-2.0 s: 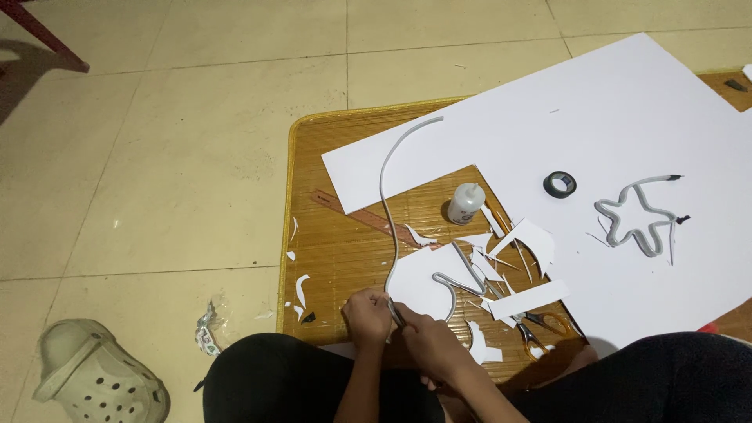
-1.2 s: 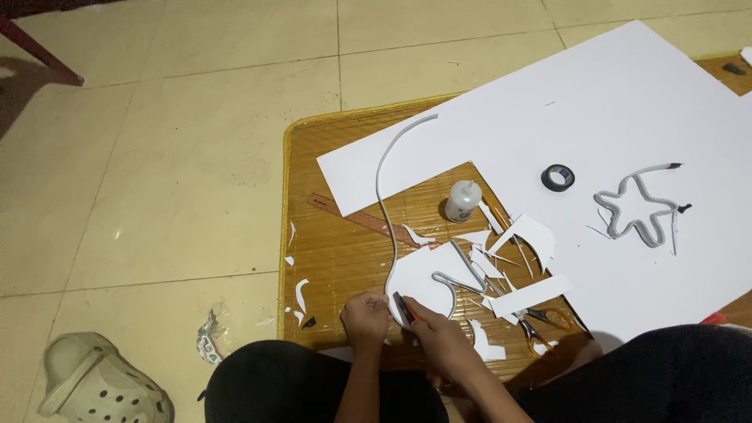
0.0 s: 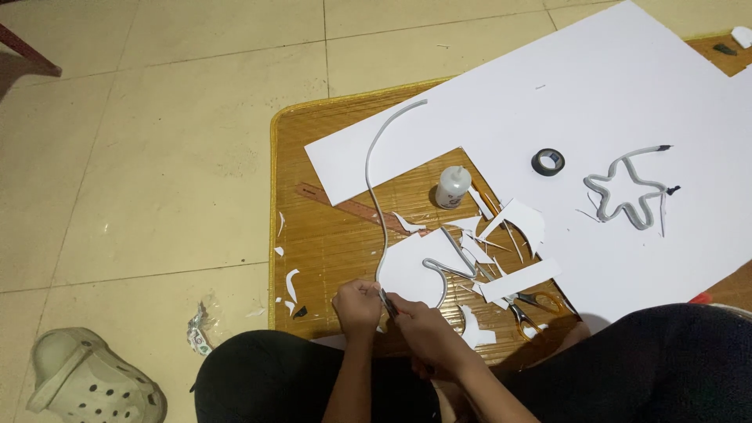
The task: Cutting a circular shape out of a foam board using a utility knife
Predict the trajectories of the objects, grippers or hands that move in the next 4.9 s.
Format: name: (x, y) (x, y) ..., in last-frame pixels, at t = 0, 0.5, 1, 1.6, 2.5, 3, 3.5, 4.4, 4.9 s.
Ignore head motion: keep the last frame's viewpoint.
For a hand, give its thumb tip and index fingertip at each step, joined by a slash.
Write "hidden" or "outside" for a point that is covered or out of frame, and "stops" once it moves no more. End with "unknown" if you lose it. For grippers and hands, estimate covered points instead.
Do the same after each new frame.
right hand: (403, 317)/(378, 303) (407, 319)/(381, 312) (405, 324)/(384, 304) (398, 311)/(388, 286) (392, 311)/(375, 290) (397, 316)/(376, 310) (401, 320)/(378, 311) (400, 305)/(387, 282) (396, 306)/(384, 286)

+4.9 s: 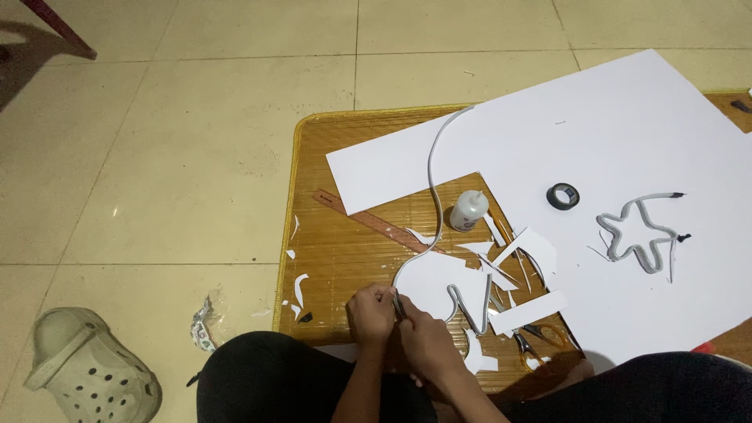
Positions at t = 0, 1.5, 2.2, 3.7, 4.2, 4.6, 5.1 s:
orange and black utility knife: (399, 311) (407, 317) (454, 262) hidden hidden hidden (420, 319)
rounded white foam board piece edged with a grey light strip: (434, 284) (432, 283) (428, 284) (440, 299) (440, 305) (435, 298) (438, 295)
right hand: (408, 320)/(395, 299) (418, 328)/(404, 305) (459, 276)/(466, 289) unknown

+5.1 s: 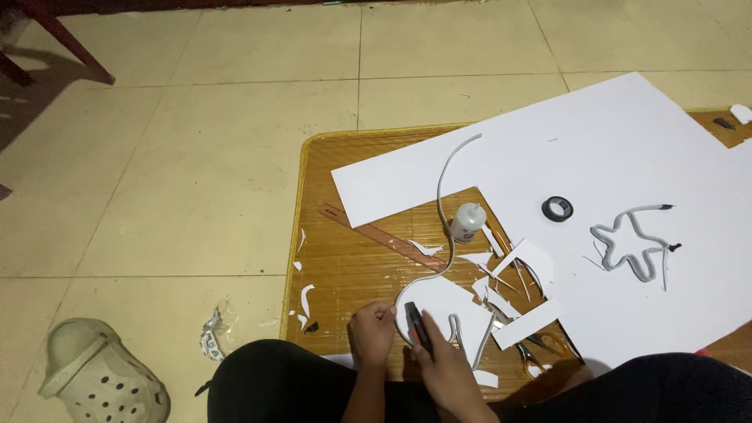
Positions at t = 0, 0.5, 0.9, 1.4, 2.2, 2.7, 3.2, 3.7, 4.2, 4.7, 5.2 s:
orange and black utility knife: (421, 331) (412, 334) (411, 329) (410, 329) (404, 331) (407, 337) (406, 340) (408, 343) (408, 329) (404, 329) (401, 325)
right hand: (416, 349)/(423, 314) (416, 357)/(415, 321) (413, 352)/(414, 316) (410, 349)/(413, 318) (411, 355)/(407, 323) (415, 356)/(408, 328) (417, 365)/(411, 333) (414, 364)/(411, 334) (411, 348)/(408, 315) (409, 347)/(406, 315) (409, 341)/(402, 318)

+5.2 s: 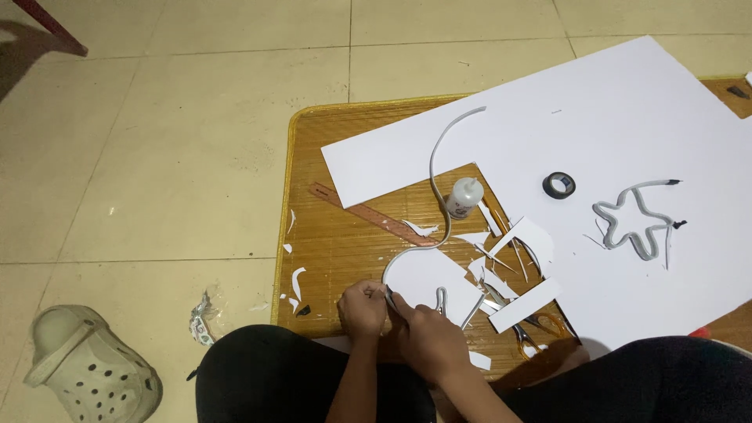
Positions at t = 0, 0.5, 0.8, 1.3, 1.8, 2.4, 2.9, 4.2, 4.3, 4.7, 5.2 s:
left hand: (379, 290)/(382, 292) (378, 291)/(381, 293) (378, 290)/(381, 292) (378, 293)/(382, 294) (383, 283)/(382, 283) (381, 282)/(379, 280) (377, 281)/(378, 282) (375, 282)/(379, 281) (376, 281)/(379, 281) (375, 282)/(381, 281) (384, 277)/(388, 275)
right hand: (401, 321)/(394, 298) (404, 324)/(399, 305) (403, 326)/(397, 303) (410, 335)/(401, 304) (415, 331)/(403, 296) (408, 313)/(398, 279) (400, 312)/(395, 282) (415, 321)/(397, 295) (413, 322)/(395, 291) (410, 330)/(396, 293) (407, 332)/(404, 296)

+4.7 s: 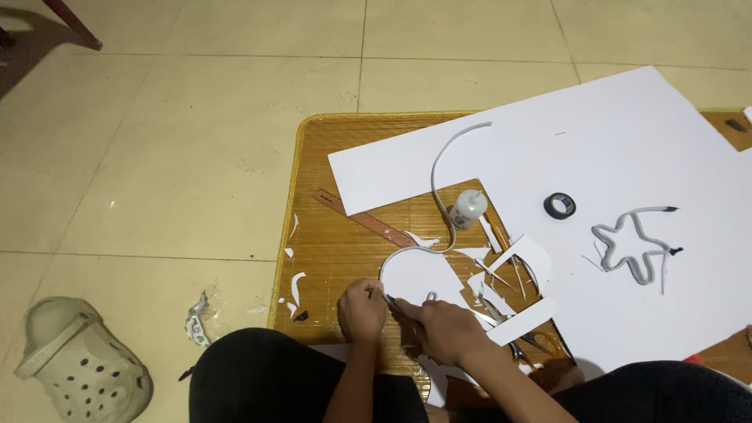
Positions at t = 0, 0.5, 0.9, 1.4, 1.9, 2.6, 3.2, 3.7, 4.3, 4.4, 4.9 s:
rounded white foam board piece edged with a grey light strip: (419, 284) (428, 299) (428, 295) stops
left hand: (376, 292)/(382, 292) (385, 288)/(389, 286) (384, 292)/(385, 292) (385, 296)/(385, 294) (384, 295)/(385, 294) (385, 295)/(385, 297) (388, 289)/(389, 285) stops
right hand: (409, 342)/(396, 305) (406, 345)/(404, 309) (403, 340)/(405, 304) (405, 331)/(402, 299) (405, 338)/(401, 302) (416, 350)/(402, 311) (418, 343)/(406, 309) (410, 323)/(407, 295) (418, 329)/(405, 297) (420, 330)/(404, 298) (426, 335)/(405, 305)

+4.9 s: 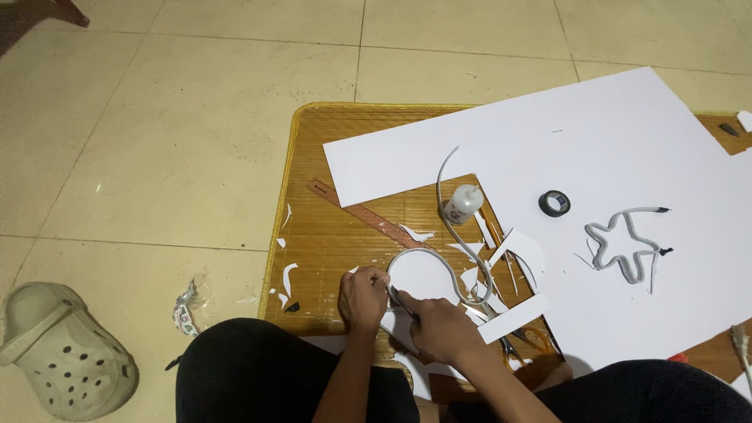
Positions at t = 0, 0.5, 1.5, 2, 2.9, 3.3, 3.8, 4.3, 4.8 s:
orange and black utility knife: (403, 304) (407, 308) (414, 307) (412, 304) (417, 307) (414, 306) (416, 308) (423, 312) (415, 314)
left hand: (384, 282)/(384, 281) (384, 281)/(383, 281) (400, 285)/(398, 275) (397, 283)/(400, 277) (394, 286)/(400, 279) (392, 287)/(400, 277) (394, 292)/(395, 278) (391, 302)/(389, 292) (394, 294)/(395, 296)
right hand: (421, 328)/(400, 298) (426, 328)/(403, 302) (425, 329)/(412, 296) (426, 325)/(409, 293) (437, 325)/(413, 298) (439, 330)/(412, 298) (447, 323)/(413, 302) (434, 327)/(414, 299) (424, 333)/(410, 299)

